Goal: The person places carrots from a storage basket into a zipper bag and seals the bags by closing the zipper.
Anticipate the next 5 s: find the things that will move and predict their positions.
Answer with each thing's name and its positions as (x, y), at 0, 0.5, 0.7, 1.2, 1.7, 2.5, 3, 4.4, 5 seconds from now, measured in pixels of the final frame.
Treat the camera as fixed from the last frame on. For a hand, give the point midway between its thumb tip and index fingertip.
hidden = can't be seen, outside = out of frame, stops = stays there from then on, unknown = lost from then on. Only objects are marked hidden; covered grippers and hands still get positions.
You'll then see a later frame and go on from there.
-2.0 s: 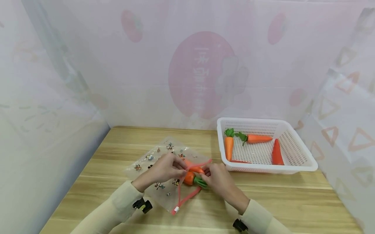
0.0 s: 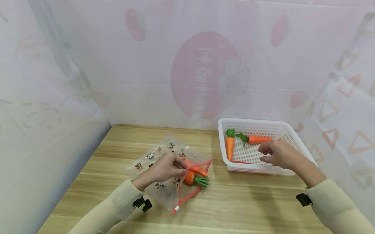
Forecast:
long red chili pepper: (246, 163) (246, 163) (246, 163) (246, 163) (247, 163) (251, 163) (255, 161) (258, 157) (257, 152)
right hand: (253, 158) (257, 162) (258, 163) (256, 163) (257, 165) (257, 165) (260, 163) (265, 160) (266, 156)

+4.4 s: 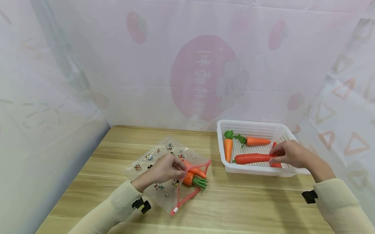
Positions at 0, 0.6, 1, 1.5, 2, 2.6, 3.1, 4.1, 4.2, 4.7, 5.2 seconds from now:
long red chili pepper: (255, 158) (255, 153) (254, 150) (248, 150) (241, 156) (230, 169) (219, 177) (198, 187) (196, 187) (187, 185) (185, 184)
right hand: (263, 161) (263, 157) (263, 154) (257, 154) (250, 158) (238, 171) (224, 179) (201, 189) (199, 189) (190, 190) (185, 189)

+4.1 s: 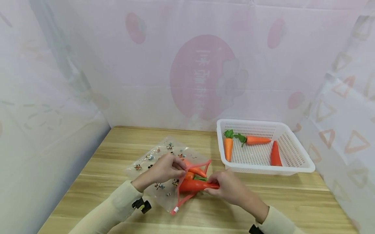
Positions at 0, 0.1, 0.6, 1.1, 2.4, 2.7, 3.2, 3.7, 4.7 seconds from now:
long red chili pepper: (198, 186) (196, 186) (188, 185) (185, 184) (185, 189) stops
right hand: (201, 188) (200, 188) (190, 189) (185, 189) (208, 174) (221, 167) (243, 160) (265, 158) (273, 163)

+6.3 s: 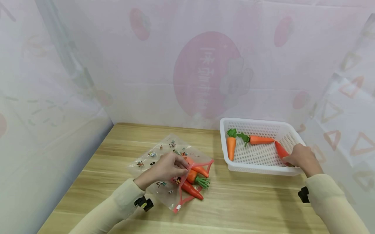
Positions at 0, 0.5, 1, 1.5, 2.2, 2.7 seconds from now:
long red chili pepper: (284, 153) (287, 149) (287, 147) (284, 145) (271, 144) (260, 143)
right hand: (283, 159) (287, 154) (289, 151) (287, 149) (275, 147) (264, 145)

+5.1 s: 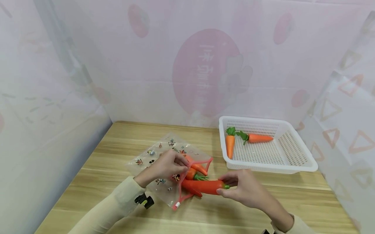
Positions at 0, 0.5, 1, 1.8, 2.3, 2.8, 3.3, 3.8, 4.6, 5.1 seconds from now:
long red chili pepper: (201, 187) (189, 186) (183, 186) (178, 184) stops
right hand: (212, 186) (199, 187) (191, 189) (179, 190) (184, 187) (194, 179) (210, 162) (224, 152) (231, 153) (229, 154)

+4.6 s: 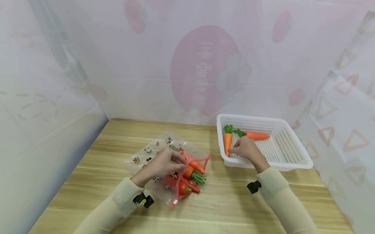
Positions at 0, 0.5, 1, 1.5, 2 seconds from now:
right hand: (229, 152) (226, 152) (225, 152) (229, 152) (235, 144)

